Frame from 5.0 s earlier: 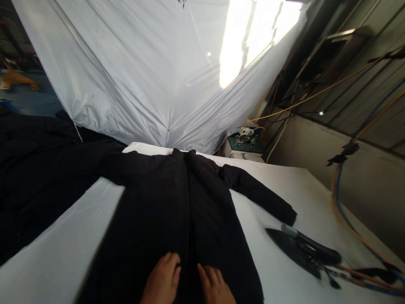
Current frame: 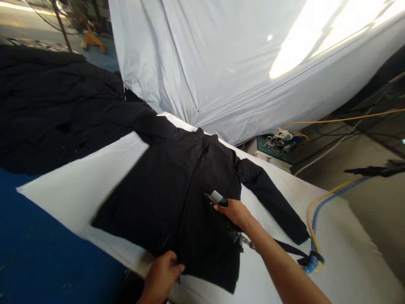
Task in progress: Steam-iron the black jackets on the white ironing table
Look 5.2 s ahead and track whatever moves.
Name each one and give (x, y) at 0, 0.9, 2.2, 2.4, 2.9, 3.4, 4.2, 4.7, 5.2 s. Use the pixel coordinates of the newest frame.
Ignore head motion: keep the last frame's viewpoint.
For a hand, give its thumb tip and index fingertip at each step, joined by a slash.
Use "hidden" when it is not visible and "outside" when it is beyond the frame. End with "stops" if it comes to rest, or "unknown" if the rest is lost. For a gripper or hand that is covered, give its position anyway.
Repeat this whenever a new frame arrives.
steam iron with hoses: (226, 213) (186, 212) (209, 159) (201, 159) (211, 139) (204, 150) (209, 159) (196, 161) (202, 172)
left hand: (176, 264)/(177, 265) (102, 202)/(95, 200) (126, 163)/(132, 161) (168, 141)/(176, 139) (165, 138)/(168, 134) (152, 147)/(155, 142) (164, 147)/(165, 141) (155, 155)/(159, 150) (171, 151)/(174, 142)
right hand: (218, 207)/(225, 210) (178, 209)/(186, 206) (200, 151)/(209, 155) (192, 154)/(201, 157) (203, 135)/(211, 138) (195, 146)/(203, 148) (201, 151)/(208, 155) (188, 154)/(196, 158) (194, 167)/(202, 170)

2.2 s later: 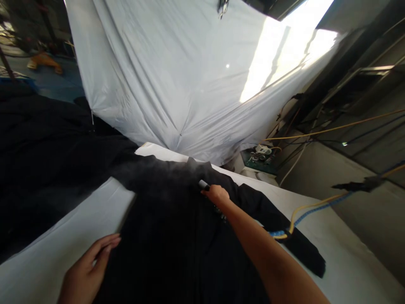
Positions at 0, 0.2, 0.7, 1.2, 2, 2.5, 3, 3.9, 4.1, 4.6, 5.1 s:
steam iron with hoses: (212, 198) (204, 202) (207, 171) (203, 186) (212, 199) (199, 204) (210, 220) (202, 206) (204, 193) (195, 225) outside
left hand: (108, 246)/(116, 236) (163, 191)/(172, 184) (154, 179)/(157, 173) (141, 199)/(143, 189) (156, 194)/(156, 184) (145, 208)/(149, 199) (164, 194)/(165, 182) (162, 193)/(164, 182) (162, 193)/(164, 182) (121, 242)/(114, 226) unknown
right hand: (201, 192)/(210, 192) (194, 200)/(202, 197) (199, 168)/(206, 169) (192, 184)/(200, 183) (201, 191)/(209, 192) (188, 199)/(196, 198) (200, 215)/(208, 215) (191, 201)/(200, 201) (195, 187)/(203, 188) (185, 222)/(195, 217) outside/(202, 285)

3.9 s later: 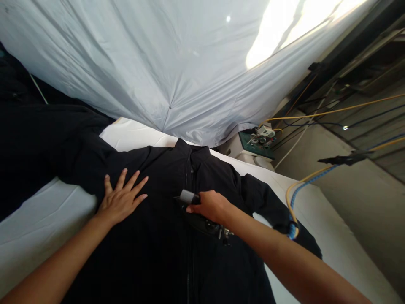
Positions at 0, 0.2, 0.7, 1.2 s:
steam iron with hoses: (202, 215) (204, 192) (194, 247) outside
left hand: (145, 195)/(147, 179) (145, 195)/(148, 179) (69, 302)/(56, 268) unknown
right hand: (188, 210)/(200, 204) (192, 186)/(202, 185) (180, 249)/(193, 230) outside

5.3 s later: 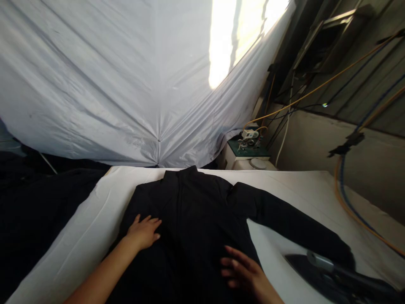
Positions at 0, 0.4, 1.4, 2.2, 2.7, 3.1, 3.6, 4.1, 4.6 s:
black jacket: (184, 249) (184, 249) (190, 258) (185, 247) (186, 248) (188, 253) (180, 254) (182, 253) (183, 251)
steam iron with hoses: (329, 276) (329, 276) (329, 276) (329, 276) (279, 261) (243, 250) (203, 238) (206, 232) (199, 230)
left hand: (160, 234)/(168, 223) (178, 212)/(181, 200) (195, 217)/(194, 214) (181, 194)/(179, 193) (178, 190)/(177, 194) (177, 190)/(177, 194) (175, 188)/(176, 192) stops
right hand: (234, 255)/(226, 244) (236, 255)/(233, 235) (255, 296)/(248, 267) (183, 229)/(186, 211) unknown

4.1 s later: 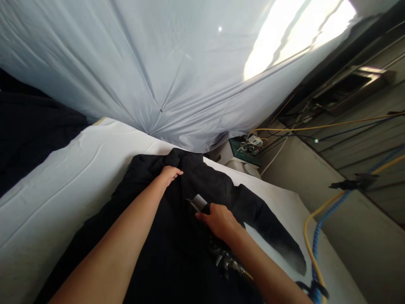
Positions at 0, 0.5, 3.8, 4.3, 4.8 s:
black jacket: (174, 236) (175, 234) (182, 221) (179, 215) (177, 211)
steam iron with hoses: (209, 224) (204, 221) outside stops
right hand: (198, 213)/(207, 215) (195, 212)/(204, 212) (248, 206)/(246, 205) unknown

